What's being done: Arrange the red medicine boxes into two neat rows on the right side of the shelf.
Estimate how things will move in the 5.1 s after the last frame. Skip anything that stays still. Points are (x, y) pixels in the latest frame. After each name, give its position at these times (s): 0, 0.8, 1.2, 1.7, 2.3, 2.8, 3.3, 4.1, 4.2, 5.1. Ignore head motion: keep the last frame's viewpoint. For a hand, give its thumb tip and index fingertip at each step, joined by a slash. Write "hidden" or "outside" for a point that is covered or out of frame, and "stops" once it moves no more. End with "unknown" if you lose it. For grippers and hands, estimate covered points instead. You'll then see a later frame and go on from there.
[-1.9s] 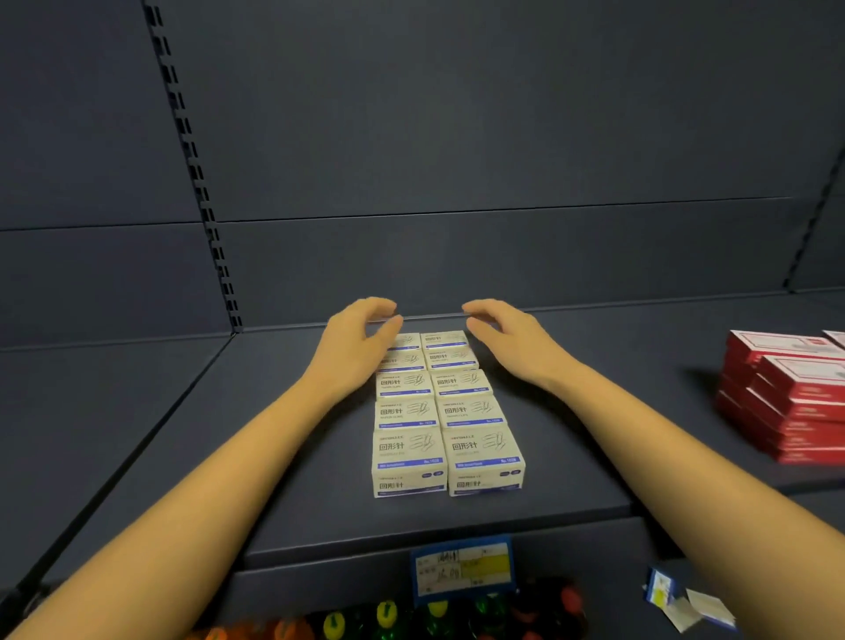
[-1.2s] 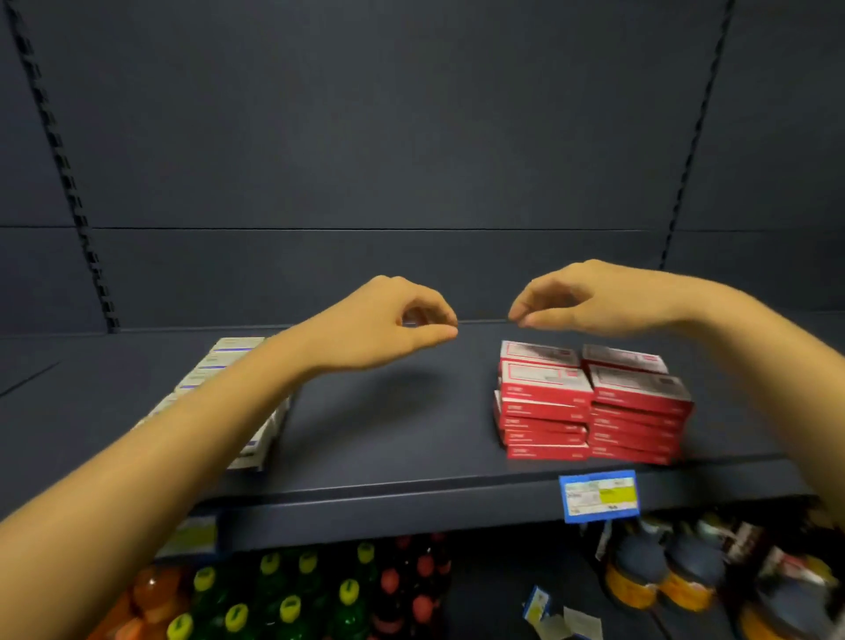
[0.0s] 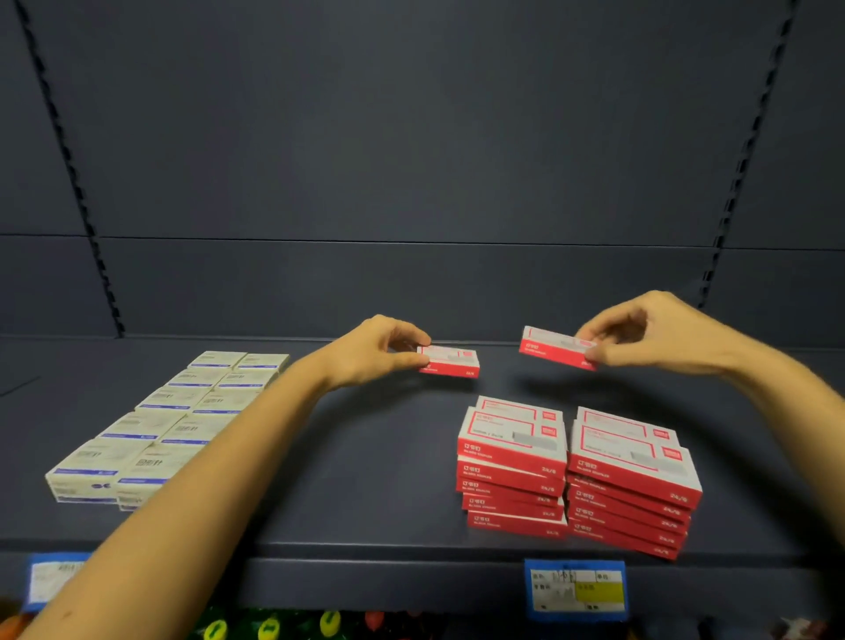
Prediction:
red and white box: (449, 360) (435, 369) (431, 370) (431, 370) (431, 370) (431, 370) hidden hidden hidden hidden
red and white box: (558, 347) (487, 370) (484, 365) (484, 365) (484, 365) (484, 365) (484, 365) (484, 365) (484, 365) hidden
red and white box: (512, 439) (512, 439) (512, 439) (510, 428) (434, 344) (433, 359) stops
red and white box: (635, 462) (635, 462) (635, 462) (633, 458) (527, 337) (489, 360) stops
red and white box: (511, 475) (511, 475) (511, 475) (511, 475) (511, 475) (511, 475) (511, 475) (472, 416) (447, 374) (433, 386)
red and white box: (520, 412) (520, 412) (520, 412) (520, 412) (520, 412) (520, 412) (520, 412) (524, 414) (520, 413) (493, 392)
left hand: (427, 359)/(433, 344) (415, 367)/(422, 356) (465, 381)/(479, 368) (476, 436)/(481, 407) (420, 346)/(415, 349) (416, 364)/(419, 349) (454, 368)/(455, 365) (439, 414)/(441, 394) (419, 382)/(419, 363) (416, 396)/(405, 383)
right hand: (585, 360)/(578, 351) (509, 371)/(497, 356) (576, 342)/(557, 348) (681, 511)/(640, 440) (538, 343)/(539, 337) (501, 362)/(492, 348) (525, 352)/(512, 352) (541, 432)/(540, 414) (541, 431)/(540, 411) (510, 397)/(506, 378)

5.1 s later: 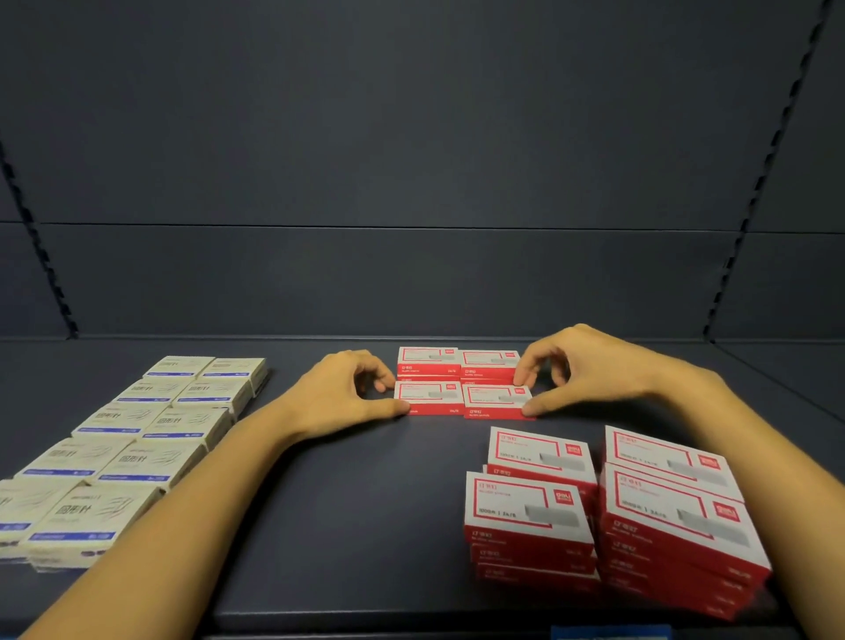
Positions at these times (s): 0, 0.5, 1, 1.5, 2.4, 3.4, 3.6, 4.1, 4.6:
red and white box: (528, 511) (531, 518) (491, 482) (422, 391) stops
red and white box: (541, 454) (537, 453) (538, 441) (524, 377) (495, 394) stops
red and white box: (532, 554) (532, 554) (532, 554) (532, 554) (531, 556) (420, 455) (422, 454) (425, 453) (418, 497)
red and white box: hidden hidden (546, 503) (546, 503) (546, 503) (531, 483) (520, 439) (511, 445) (517, 456)
left hand: (410, 406)/(396, 391) (477, 534)/(483, 480) (452, 485)/(454, 447) (408, 401)/(394, 388) (473, 533)/(482, 487) (397, 450)/(391, 431) (405, 447)/(407, 429) (417, 421)/(387, 403) (513, 585)/(480, 509)
right hand: (517, 406)/(511, 383) (558, 466)/(547, 443) (541, 455)/(548, 438) (526, 383)/(528, 372) (534, 439)/(528, 426) (537, 476)/(545, 455) (519, 443)/(523, 415) (512, 441)/(511, 416) (534, 491)/(537, 467)

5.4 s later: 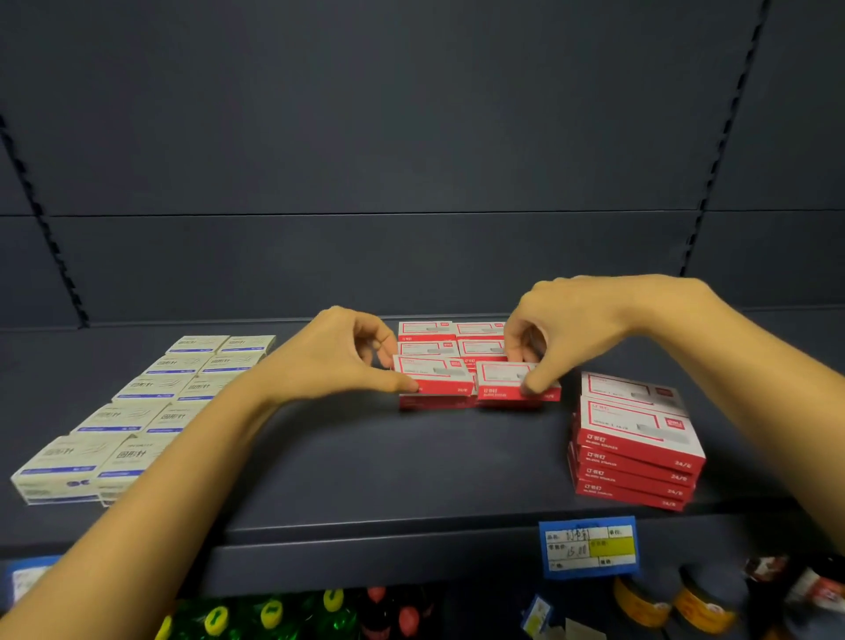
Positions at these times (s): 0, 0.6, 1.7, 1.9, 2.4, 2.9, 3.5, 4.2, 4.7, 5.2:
red and white box: (632, 392) (632, 392) (632, 392) (621, 395) (465, 394) (437, 428) (440, 437) stops
red and white box: (640, 431) (640, 431) (665, 442) (725, 420) (625, 391) (518, 412) (530, 433) stops
red and white box: (636, 467) (636, 467) (636, 467) (636, 467) (636, 467) (636, 467) (636, 467) (639, 444) (440, 389) (437, 410)
red and white box: hidden hidden hidden hidden hidden (661, 419) (629, 403) (650, 390) (575, 376) (517, 400)
left hand: (416, 387)/(396, 368) (425, 391)/(412, 368) (584, 367)/(586, 352) (601, 394)/(600, 371) (438, 407)/(429, 373) (422, 433)/(419, 410) (459, 417)/(456, 397) (610, 450)/(604, 409) (416, 409)/(418, 374) (420, 428)/(414, 391)
right hand: (516, 390)/(519, 369) (501, 378)/(492, 350) (703, 509)/(675, 417) (761, 486)/(726, 399) (651, 442)/(635, 391) (520, 419)/(525, 376) (669, 426)/(627, 396) (702, 415)/(657, 379) (620, 395)/(584, 359) (542, 403)/(523, 364)

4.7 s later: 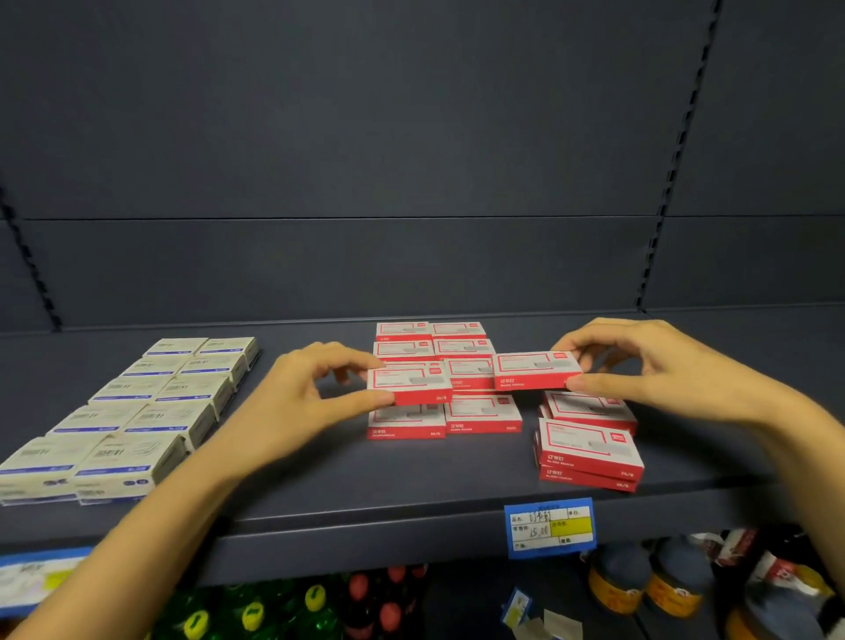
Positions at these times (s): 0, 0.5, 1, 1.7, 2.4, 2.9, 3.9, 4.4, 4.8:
red and white box: (409, 383) (408, 403) stops
red and white box: (537, 369) (484, 393) stops
red and white box: (590, 447) (590, 447) (590, 447) (590, 447) (460, 427) (403, 455) (406, 474) stops
red and white box: (589, 408) (589, 408) (589, 408) (605, 392) (573, 378) (493, 448) (501, 458) stops
red and white box: (588, 479) (588, 479) (588, 479) (588, 479) (588, 479) (588, 479) (588, 479) (555, 409) (414, 441)
red and white box: hidden hidden hidden (581, 421) (581, 421) (581, 421) (610, 412) (617, 375) (529, 395)
left hand: (390, 403)/(393, 371) (395, 422)/(389, 388) (394, 397)/(390, 378) (542, 432)/(534, 392) (452, 454)/(434, 407) (389, 485)/(383, 436) (593, 473)/(572, 410) (545, 441)/(533, 388) (406, 473)/(398, 431)
right hand: (578, 386)/(547, 354) (509, 396)/(493, 361) (590, 386)/(568, 366) (637, 412)/(603, 384) (616, 406)/(573, 366) (512, 467)/(487, 409) (648, 421)/(611, 385) (666, 393)/(625, 350) (575, 407)/(534, 364)

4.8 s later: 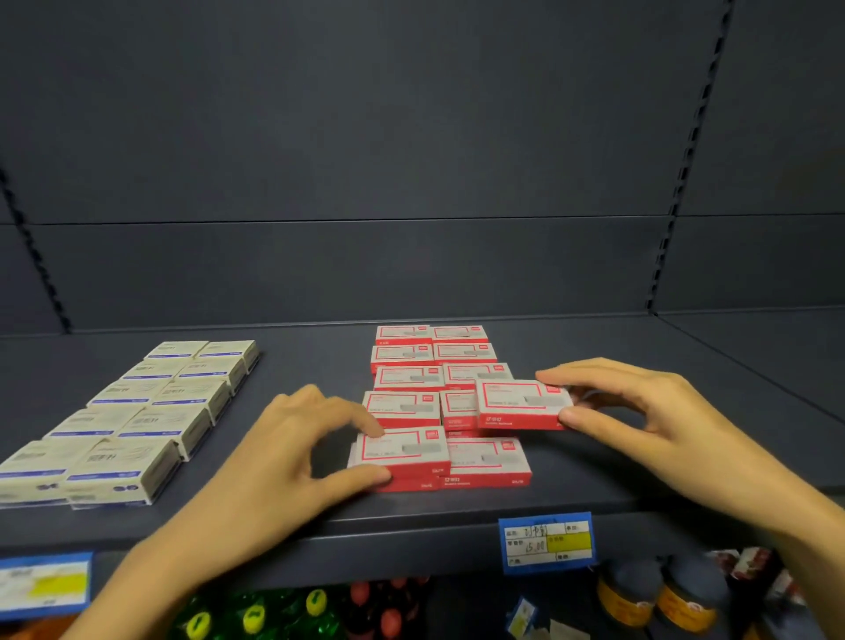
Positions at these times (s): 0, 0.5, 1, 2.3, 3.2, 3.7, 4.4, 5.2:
red and white box: (459, 406) (459, 406) (459, 406) (482, 404) (477, 407) (471, 407) (471, 408) (483, 403)
red and white box: (400, 484) (400, 484) (400, 484) (409, 488) (406, 484) (410, 482) (407, 478) (417, 480)
red and white box: (486, 461) (486, 461) (486, 461) (500, 484) (497, 481) (493, 477) (493, 475) (504, 474)
red and white box: (526, 404) (489, 445) (491, 445) (502, 449) (499, 446) (494, 442) (496, 438) (506, 440)
left hand: (394, 485)/(389, 440) (389, 469)/(379, 443) (360, 364)/(384, 360) (399, 333)/(407, 348) (384, 334)/(420, 358) (376, 362)/(412, 384) (360, 347)/(404, 358) (369, 326)/(404, 353)
right hand: (571, 417)/(531, 371) (525, 461)/(487, 417) (518, 365)/(491, 374) (468, 325)/(457, 337) (485, 335)/(460, 369) (502, 362)/(470, 383) (514, 343)/(489, 371) (492, 330)/(469, 364)

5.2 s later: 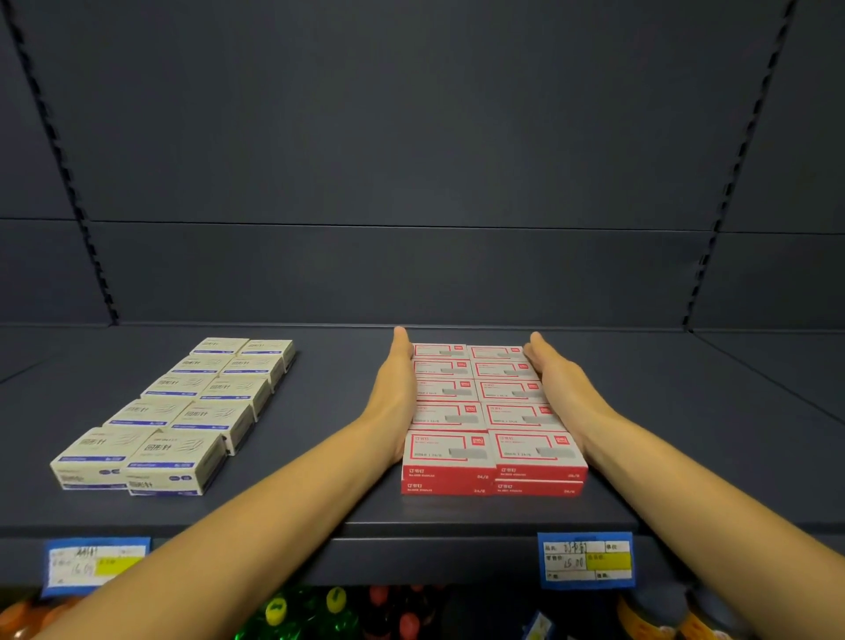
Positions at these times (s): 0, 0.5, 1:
red and white box: (440, 351) (473, 355) (490, 358)
red and white box: (498, 352) (534, 356) (551, 361)
red and white box: (442, 368) (475, 373) (491, 376)
red and white box: (504, 369) (539, 374) (556, 376)
red and white box: (445, 389) (478, 395) (492, 396)
red and white box: (512, 391) (547, 395) (565, 398)
red and white box: (448, 414) (483, 420) (496, 421)
red and white box: (523, 416) (557, 420) (576, 421)
red and white box: (449, 487) (485, 493) (500, 492)
red and white box: (539, 487) (579, 494) (595, 492)
red and white box: (449, 453) (484, 458) (499, 457)
red and white box: (539, 453) (577, 458) (592, 457)
left hand: (405, 332)/(439, 360) (434, 335)/(472, 366) (446, 329)/(490, 364)
right hand: (526, 341)/(502, 374) (563, 343)/(538, 376) (581, 339)/(552, 373)

